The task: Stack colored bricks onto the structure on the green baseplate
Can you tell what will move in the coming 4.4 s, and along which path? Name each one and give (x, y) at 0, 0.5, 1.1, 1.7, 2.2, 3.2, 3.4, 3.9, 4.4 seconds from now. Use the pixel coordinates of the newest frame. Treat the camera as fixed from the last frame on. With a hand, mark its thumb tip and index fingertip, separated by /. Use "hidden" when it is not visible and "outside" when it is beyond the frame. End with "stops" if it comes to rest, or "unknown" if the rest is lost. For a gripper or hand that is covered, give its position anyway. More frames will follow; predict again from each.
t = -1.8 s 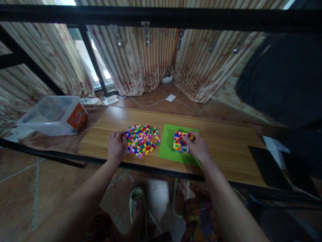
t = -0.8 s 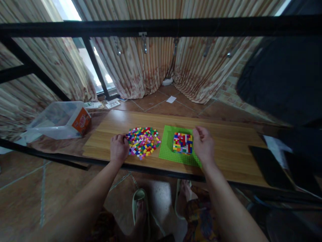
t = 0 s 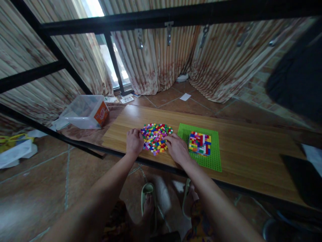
small blue brick: hidden hidden hidden (161, 137) (195, 126) (197, 132) (197, 133) (193, 134) (195, 133)
right hand: (167, 142)/(162, 141) (170, 140)/(165, 141) (162, 144)/(161, 143) (164, 141)/(160, 142) (196, 127)/(193, 125) (198, 134)/(194, 130) (199, 135)/(195, 129) (194, 134)/(192, 132) (195, 134)/(193, 132)

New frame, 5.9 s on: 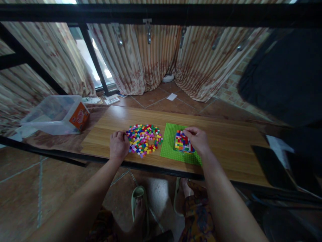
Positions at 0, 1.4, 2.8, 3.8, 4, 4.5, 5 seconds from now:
right hand: (184, 131)/(183, 131) (153, 150)/(151, 151) (156, 136)/(152, 137) (150, 131)/(148, 132) (150, 131)/(148, 131) (150, 132)/(147, 130) (146, 144)/(141, 142)

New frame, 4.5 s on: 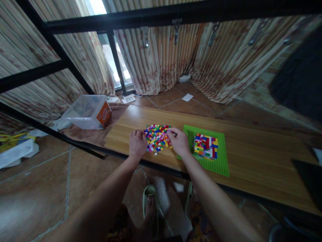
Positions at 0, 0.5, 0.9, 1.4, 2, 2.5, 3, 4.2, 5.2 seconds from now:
right hand: (168, 132)/(165, 130) (163, 144)/(159, 142) (159, 151)/(157, 151) (166, 137)/(165, 138) (168, 132)/(168, 136) (169, 131)/(168, 131) (172, 129)/(174, 130) (168, 135)/(166, 134) (163, 140)/(163, 137)

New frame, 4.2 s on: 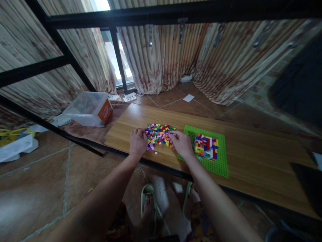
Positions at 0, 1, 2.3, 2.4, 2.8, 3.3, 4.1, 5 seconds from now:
right hand: (169, 134)/(167, 133) (164, 139)/(163, 136) (167, 135)/(166, 137) (167, 135)/(165, 136) (168, 137)/(166, 136) (170, 137)/(167, 134) (170, 136)/(167, 132) (174, 137)/(168, 138)

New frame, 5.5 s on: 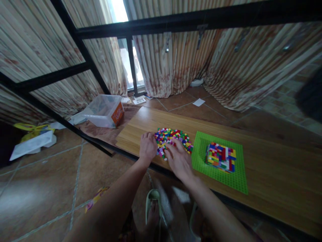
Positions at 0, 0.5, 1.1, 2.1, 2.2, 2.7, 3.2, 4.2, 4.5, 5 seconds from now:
right hand: (168, 151)/(165, 146) (168, 156)/(165, 156) (164, 149)/(166, 143) (167, 147)/(166, 144) (167, 147)/(165, 145) (171, 141)/(170, 138) (176, 142)/(179, 140) (179, 138)/(176, 139) (178, 138)/(177, 139) (177, 140)/(177, 137)

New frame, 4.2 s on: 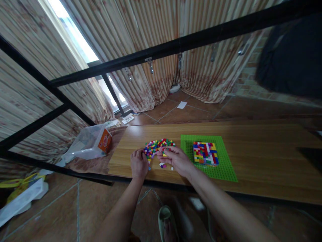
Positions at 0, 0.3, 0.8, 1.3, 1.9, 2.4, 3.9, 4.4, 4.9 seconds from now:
small yellow brick: hidden hidden hidden hidden hidden hidden hidden (170, 154) (192, 145)
right hand: (162, 150)/(161, 150) (162, 150)/(162, 150) (164, 151)/(163, 148) (163, 154)/(162, 146) (166, 151)/(163, 151) (166, 149)/(166, 144) (168, 146)/(164, 148) (168, 151)/(167, 152) (192, 146)/(187, 142)

